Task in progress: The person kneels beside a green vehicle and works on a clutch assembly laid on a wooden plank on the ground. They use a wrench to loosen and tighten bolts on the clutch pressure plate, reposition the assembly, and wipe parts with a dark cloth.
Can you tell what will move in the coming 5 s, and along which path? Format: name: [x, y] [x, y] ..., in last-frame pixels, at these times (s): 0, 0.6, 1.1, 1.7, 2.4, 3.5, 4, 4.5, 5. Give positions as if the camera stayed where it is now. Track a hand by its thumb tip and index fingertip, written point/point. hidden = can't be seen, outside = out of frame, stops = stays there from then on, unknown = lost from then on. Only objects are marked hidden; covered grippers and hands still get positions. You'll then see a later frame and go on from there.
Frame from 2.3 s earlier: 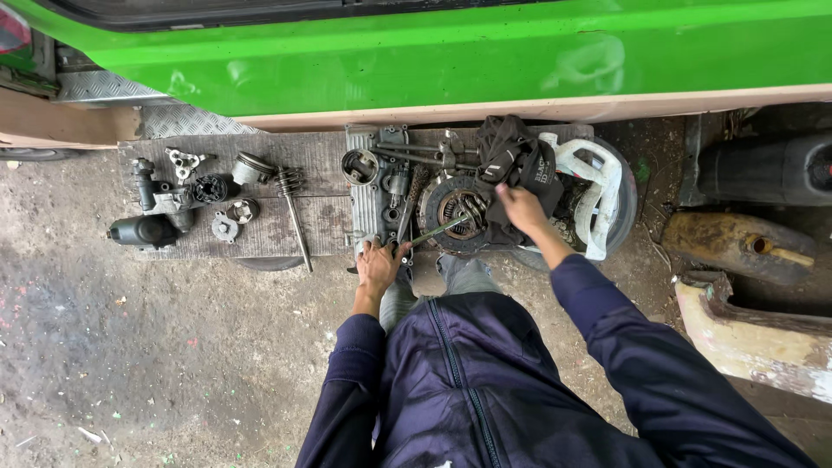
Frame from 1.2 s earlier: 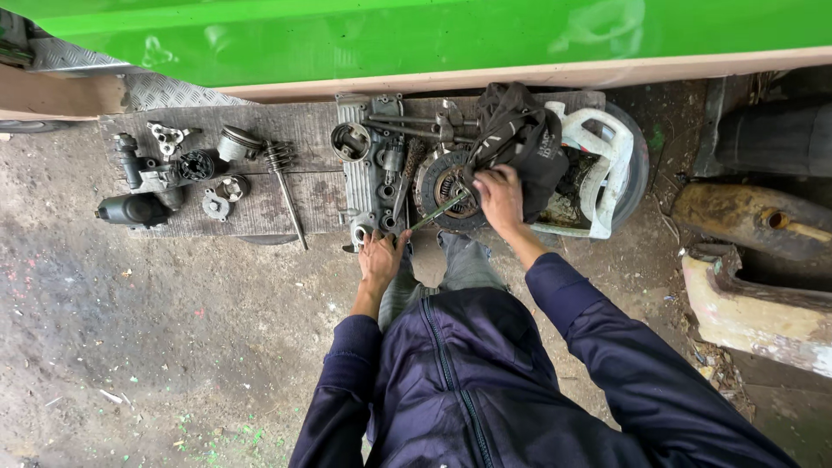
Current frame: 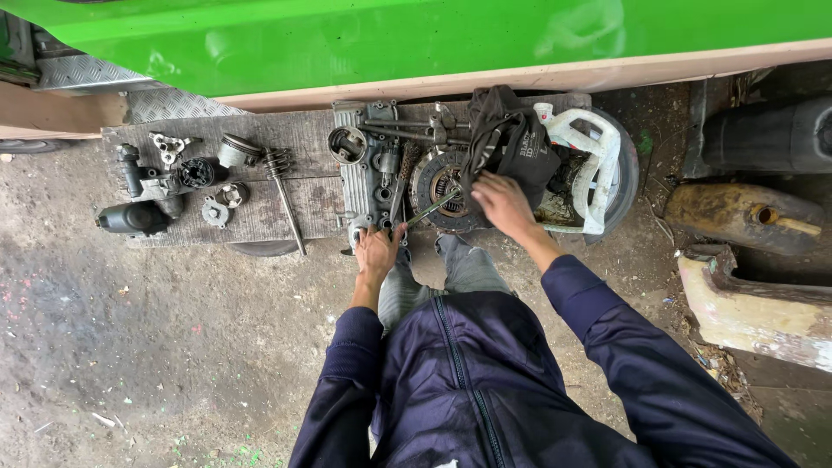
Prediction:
right hand: [477, 190]/[476, 185] [467, 187]/[455, 176] [542, 157]/[541, 158] [478, 166]/[474, 164] [563, 146]/[562, 143] [485, 179]/[496, 177] [507, 170]/[515, 173] [479, 179]/[501, 162] [483, 179]/[496, 158]

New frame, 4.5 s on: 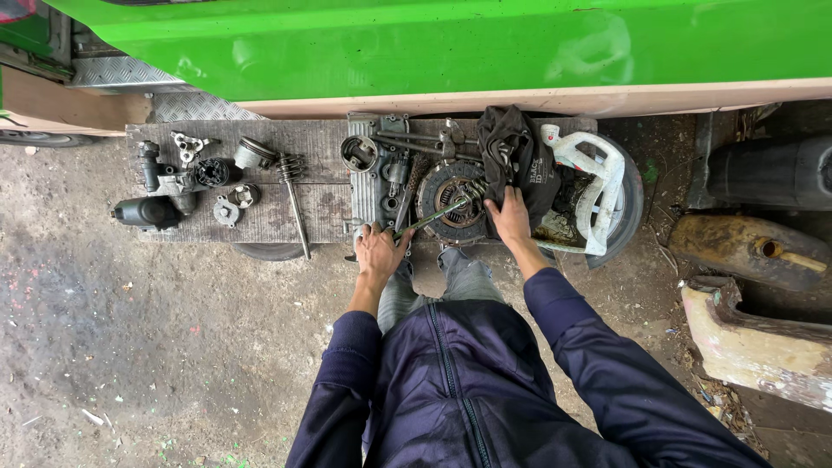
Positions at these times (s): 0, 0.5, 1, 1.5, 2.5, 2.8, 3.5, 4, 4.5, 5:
metal shaft with springs: [445, 212] [445, 213] [443, 214] [440, 216] [440, 213] [442, 212] [474, 190] [458, 153] [432, 222] [432, 222]
left hand: [412, 230]/[390, 241] [413, 231]/[390, 240] [412, 232]/[390, 242] [413, 231]/[390, 238] [410, 228]/[388, 241] [410, 229]/[386, 248] [470, 173]/[449, 184] [463, 176]/[445, 169] [423, 259]/[416, 245] [409, 268]/[399, 262]
right hand: [485, 195]/[508, 180] [490, 195]/[504, 177] [489, 206]/[496, 201] [472, 218]/[474, 212] [490, 204]/[493, 201] [495, 208]/[497, 208] [562, 194]/[557, 195] [560, 202]/[554, 203] [514, 179]/[512, 180] [463, 202]/[462, 196]

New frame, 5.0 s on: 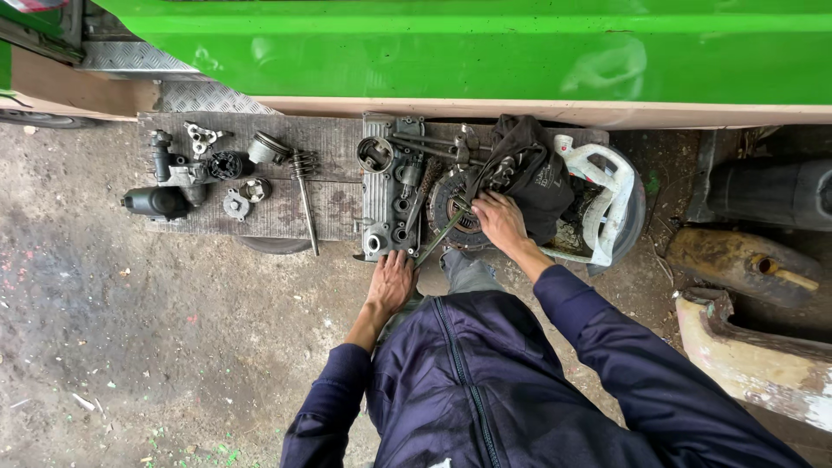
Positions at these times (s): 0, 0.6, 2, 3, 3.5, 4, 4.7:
dark cloth: [526, 172] [524, 170] [532, 173] [590, 150] stops
metal shaft with springs: [445, 231] [445, 231] [445, 231] [458, 220] [457, 219] [527, 137] [477, 153]
left hand: [418, 270]/[408, 263] [420, 260]/[410, 251] [422, 253]/[411, 245] [418, 246]/[414, 246] [445, 226]/[438, 227] [407, 212]/[402, 211] [360, 313]/[359, 314]
right hand: [474, 207]/[472, 201] [460, 217]/[467, 204] [538, 211]/[537, 203] [603, 147]/[611, 124] [458, 229]/[463, 202] [516, 149]/[515, 145] [467, 148]/[465, 144]

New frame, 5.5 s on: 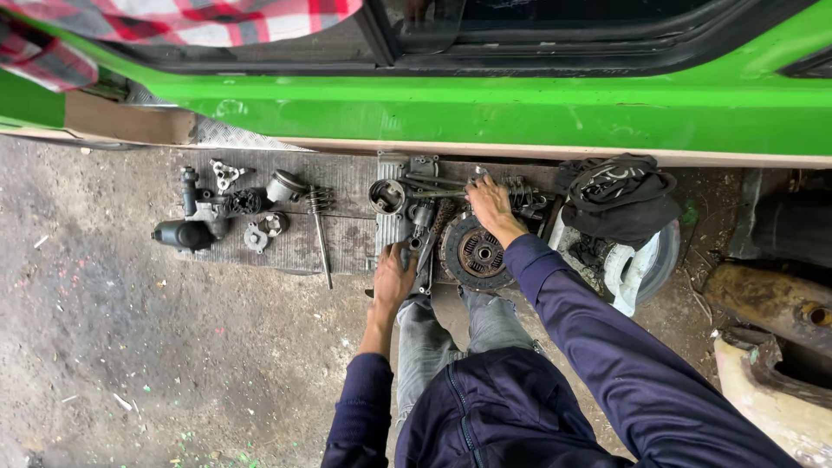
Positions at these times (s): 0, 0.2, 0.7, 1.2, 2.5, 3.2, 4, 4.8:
left hand: [413, 254]/[404, 243] [401, 279]/[394, 269] [403, 263]/[401, 256] [381, 325]/[380, 320] [412, 289]/[411, 282] [410, 274]/[406, 268] [341, 281]/[329, 286] [348, 263]/[356, 272]
right hand: [472, 194]/[470, 185] [470, 202]/[468, 184] [459, 219]/[451, 195] [483, 200]/[486, 184] [505, 201]/[508, 191] [455, 210]/[458, 196] [351, 267]/[353, 267] [359, 273]/[365, 272]

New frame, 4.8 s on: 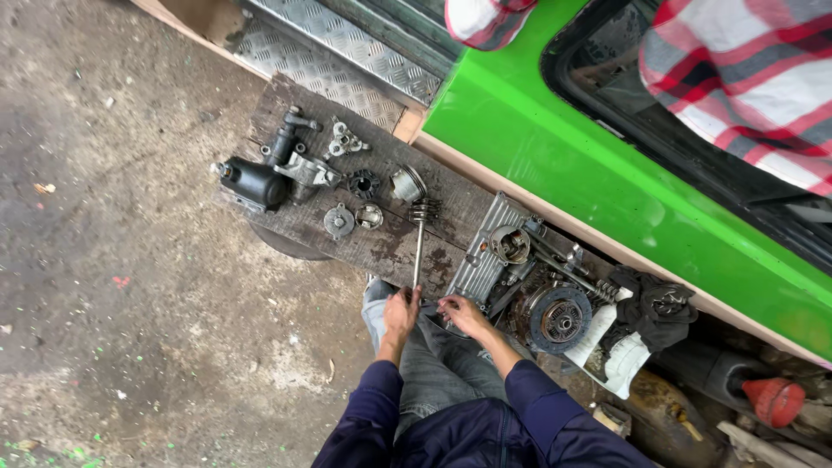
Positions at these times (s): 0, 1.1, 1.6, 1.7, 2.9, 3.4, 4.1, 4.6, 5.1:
metal shaft with springs: [420, 247] [449, 263] [433, 278] [429, 280] [436, 289] [443, 295] [514, 310] [562, 339] [561, 328]
left hand: [421, 283]/[416, 291] [431, 301]/[421, 310] [418, 314]/[408, 323] [416, 317]/[405, 326] [420, 322]/[410, 332] [420, 331]/[406, 343] [471, 337]/[454, 337] [524, 354]/[506, 359] [513, 334]/[492, 330]
right hand: [434, 298]/[431, 296] [445, 268]/[436, 270] [421, 282]/[414, 290] [416, 285]/[411, 293] [420, 294]/[413, 300] [425, 299]/[420, 305] [487, 309]/[479, 310] [538, 332]/[528, 330] [537, 322]/[524, 322]

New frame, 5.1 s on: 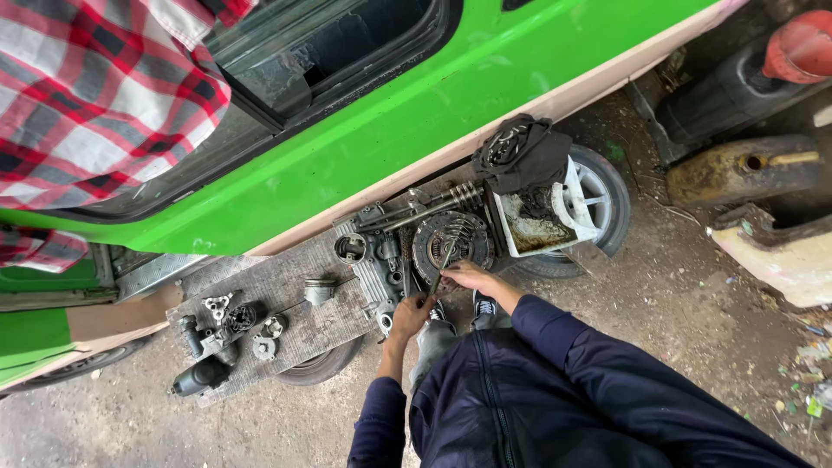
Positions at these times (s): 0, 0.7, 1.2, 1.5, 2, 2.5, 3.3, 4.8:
thin flat metal tool: hidden hidden hidden hidden [493, 238] [494, 243] [498, 240] [507, 265]
left hand: [435, 294]/[430, 305] [427, 285]/[433, 304] [423, 290]/[425, 292] [427, 295]/[427, 298] [407, 324]/[413, 332] [410, 319]/[417, 328] [430, 300]/[424, 302] [427, 309]/[420, 307]
right hand: [433, 270]/[432, 279] [466, 279]/[463, 284] [487, 283]/[489, 282] [495, 252]/[491, 261] [500, 246]/[490, 253] [506, 252]/[489, 258] [505, 245]/[494, 255] [501, 278]/[507, 281]

